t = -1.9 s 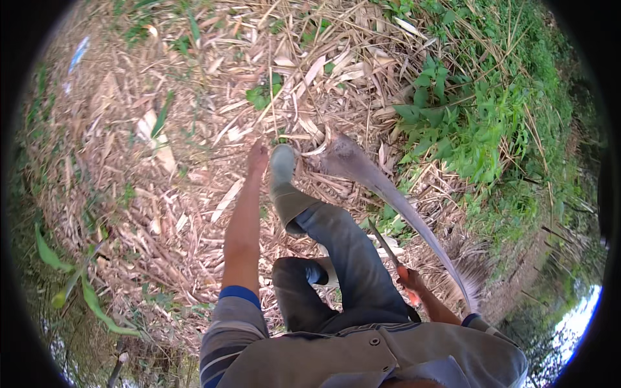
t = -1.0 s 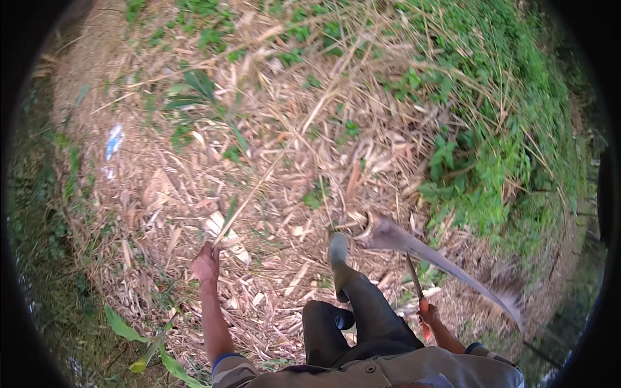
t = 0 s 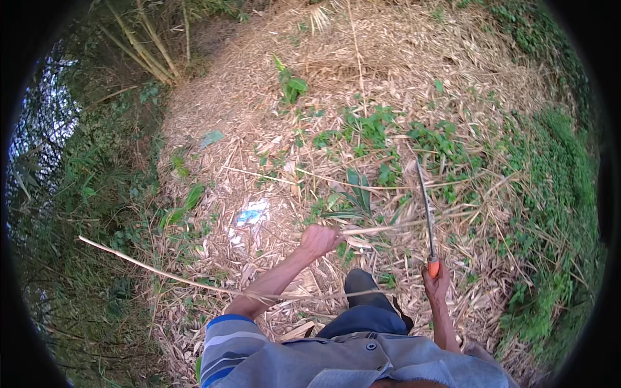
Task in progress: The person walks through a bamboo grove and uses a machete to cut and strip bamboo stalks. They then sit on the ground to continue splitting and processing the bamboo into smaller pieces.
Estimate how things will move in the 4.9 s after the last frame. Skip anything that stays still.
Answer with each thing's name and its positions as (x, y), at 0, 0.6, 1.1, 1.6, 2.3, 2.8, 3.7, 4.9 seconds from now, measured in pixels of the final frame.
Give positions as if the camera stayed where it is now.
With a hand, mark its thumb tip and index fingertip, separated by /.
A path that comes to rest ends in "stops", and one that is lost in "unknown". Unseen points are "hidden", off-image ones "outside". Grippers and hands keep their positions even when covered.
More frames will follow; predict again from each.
machete with orange handle: (430, 228) (338, 167) (267, 113) (199, 123) (203, 100) (201, 92) (197, 76) (202, 63)
long thin dry bamboo branch: (398, 228) (357, 178) (259, 129) (186, 128) (193, 102) (191, 93) (188, 78) (196, 62)
left hand: (345, 239)/(331, 235) (297, 184)/(298, 171) (232, 236)/(232, 236) (168, 146)/(173, 148) (183, 109)/(185, 109) (190, 94)/(196, 96) (189, 77)/(191, 79) (198, 61)/(199, 62)
right hand: (424, 270)/(432, 265) (348, 188)/(353, 181) (269, 129)/(276, 127) (197, 133)/(201, 133) (200, 107)/(204, 106) (196, 99)/(200, 99) (192, 82)/(195, 82) (199, 66)/(201, 66)

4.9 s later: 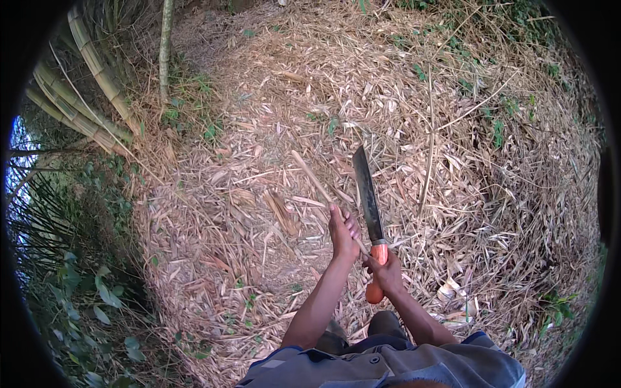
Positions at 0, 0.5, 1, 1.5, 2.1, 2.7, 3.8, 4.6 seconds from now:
machete with orange handle: (373, 221) (349, 131) (318, 74) (298, 59) (280, 42) (271, 28) (262, 20) (272, 20)
long thin dry bamboo branch: (357, 242) (333, 139) (302, 79) (283, 63) (272, 44) (264, 31) (257, 21) (269, 24)
left hand: (330, 204)/(346, 217) (318, 108)/(328, 119) (292, 60)/(299, 68) (278, 51)/(282, 56) (271, 37)/(274, 40) (263, 26)/(265, 29) (257, 17)/(258, 19) (238, 33)/(239, 34)
right hand: (365, 256)/(372, 254) (340, 150)/(345, 155) (309, 86)/(313, 90) (290, 67)/(293, 69) (276, 46)/(279, 48) (266, 32)/(266, 33) (257, 22)/(260, 24) (267, 24)/(270, 24)

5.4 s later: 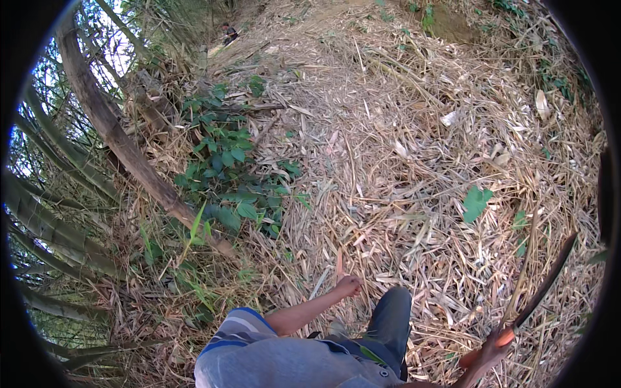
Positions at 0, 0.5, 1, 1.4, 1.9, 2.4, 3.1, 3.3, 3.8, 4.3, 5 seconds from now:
machete with orange handle: (526, 312) (485, 179) (454, 70) (420, 65) (380, 33) (365, 21) (325, 15) (317, 13) (306, 21) (290, 17) (270, 17)
long thin dry bamboo branch: (514, 296) (476, 176) (445, 73) (410, 63) (373, 36) (362, 22) (323, 16) (315, 14) (306, 23) (289, 19) (274, 23)
left hand: (360, 281)/(362, 284) (331, 214)/(333, 215) (281, 171)/(283, 173) (304, 132)/(304, 134) (305, 67)/(307, 68) (312, 45)/(313, 47) (301, 4)/(308, 6) (294, 3)/(302, 4) (290, 7)/(296, 8) (281, 18)/(283, 20) (254, 29)/(257, 28)
right hand: (499, 328)/(510, 330) (469, 198)/(480, 196) (439, 84)/(450, 87) (405, 74)/(416, 80) (371, 41)/(379, 42) (361, 27)/(364, 27) (326, 18)/(328, 18) (319, 15)/(320, 15) (309, 23)/(310, 23) (293, 17)/(293, 18) (272, 17)/(273, 16)

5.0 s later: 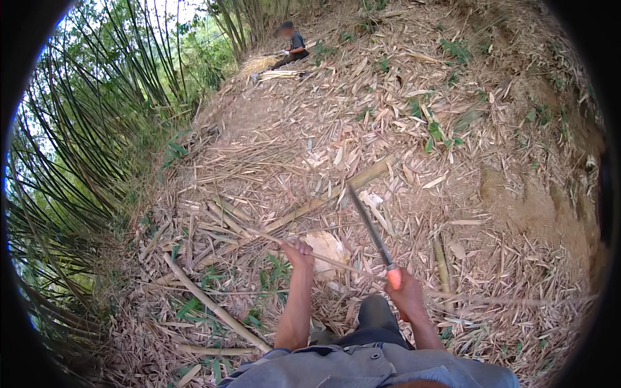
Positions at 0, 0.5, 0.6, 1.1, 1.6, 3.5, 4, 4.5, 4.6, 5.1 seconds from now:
machete with orange handle: (382, 250) (357, 152) (337, 130) (320, 105) (330, 110) (312, 72) (292, 61) (271, 51) stops
long thin dry bamboo branch: (374, 276) (354, 188) (315, 172) (228, 150) (215, 99) hidden hidden (209, 34) (214, 33) (224, 31)
left hand: (278, 242)/(293, 242) (243, 219)/(251, 213) (232, 219)/(240, 212) (188, 217)/(193, 207) (161, 121)/(168, 118) unknown
right hand: (388, 286)/(397, 274) (362, 185)/(370, 178) (348, 158)/(356, 151) (332, 121)/(338, 121) (329, 118)/(334, 117) (311, 72)/(315, 74) (293, 61)/(295, 64) (274, 51)/(276, 53) stops

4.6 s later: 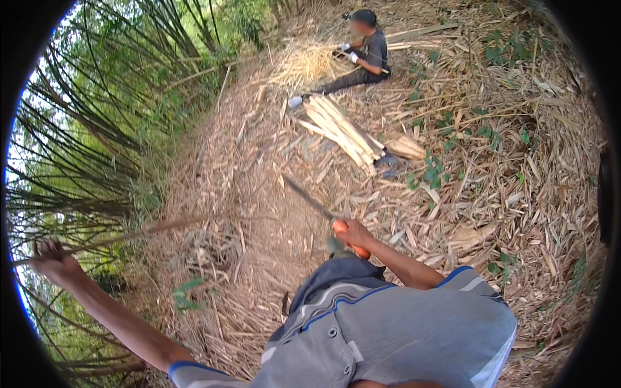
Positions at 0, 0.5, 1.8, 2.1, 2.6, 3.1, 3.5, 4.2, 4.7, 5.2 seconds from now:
machete with orange handle: (328, 215) (329, 211) (325, 210) (289, 209) (290, 217) (291, 223) (287, 218) (227, 227) (230, 241) (265, 214)
long thin dry bamboo branch: (141, 233) (166, 246) (148, 261) (128, 292) (104, 330) (115, 385) (120, 369) (128, 340) (145, 308) (148, 258)
left hand: (29, 264)/(35, 243) (97, 285)/(103, 256) (72, 300)/(93, 291) (57, 329)/(72, 329) unknown
right hand: (337, 235)/(340, 229) (340, 231)/(345, 226) (336, 232)/(338, 221) (309, 228)/(307, 222) unknown

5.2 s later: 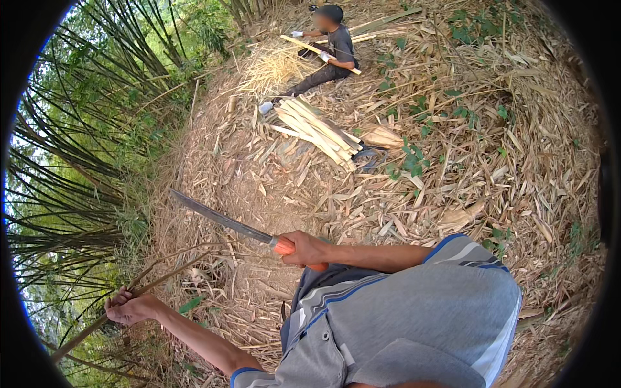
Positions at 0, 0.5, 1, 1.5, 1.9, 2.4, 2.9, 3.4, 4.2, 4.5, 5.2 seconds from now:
machete with orange handle: (250, 233) (267, 230) (251, 232) (156, 201) (198, 231) (199, 279) (116, 262) (308, 230) (352, 226) (358, 242) (359, 232)
long thin dry bamboo branch: (136, 294) (131, 280) (95, 310) (97, 330) (112, 362) (107, 387) (101, 375) (132, 374) (171, 370) (166, 360) (155, 336)
left hand: (107, 316)/(111, 299) (117, 287)/(124, 275) (84, 321)/(85, 300) (88, 344)/(97, 318) unknown
right hand: (285, 260)/(283, 254) (295, 260)/(296, 253) (284, 260)/(284, 254) (197, 251)/(192, 243) (226, 251)/(223, 244) (228, 294)/(228, 289) (126, 283)/(130, 277) (323, 236)/(326, 233) (363, 236)/(365, 235) (368, 256)/(370, 254) (367, 247)/(369, 245)

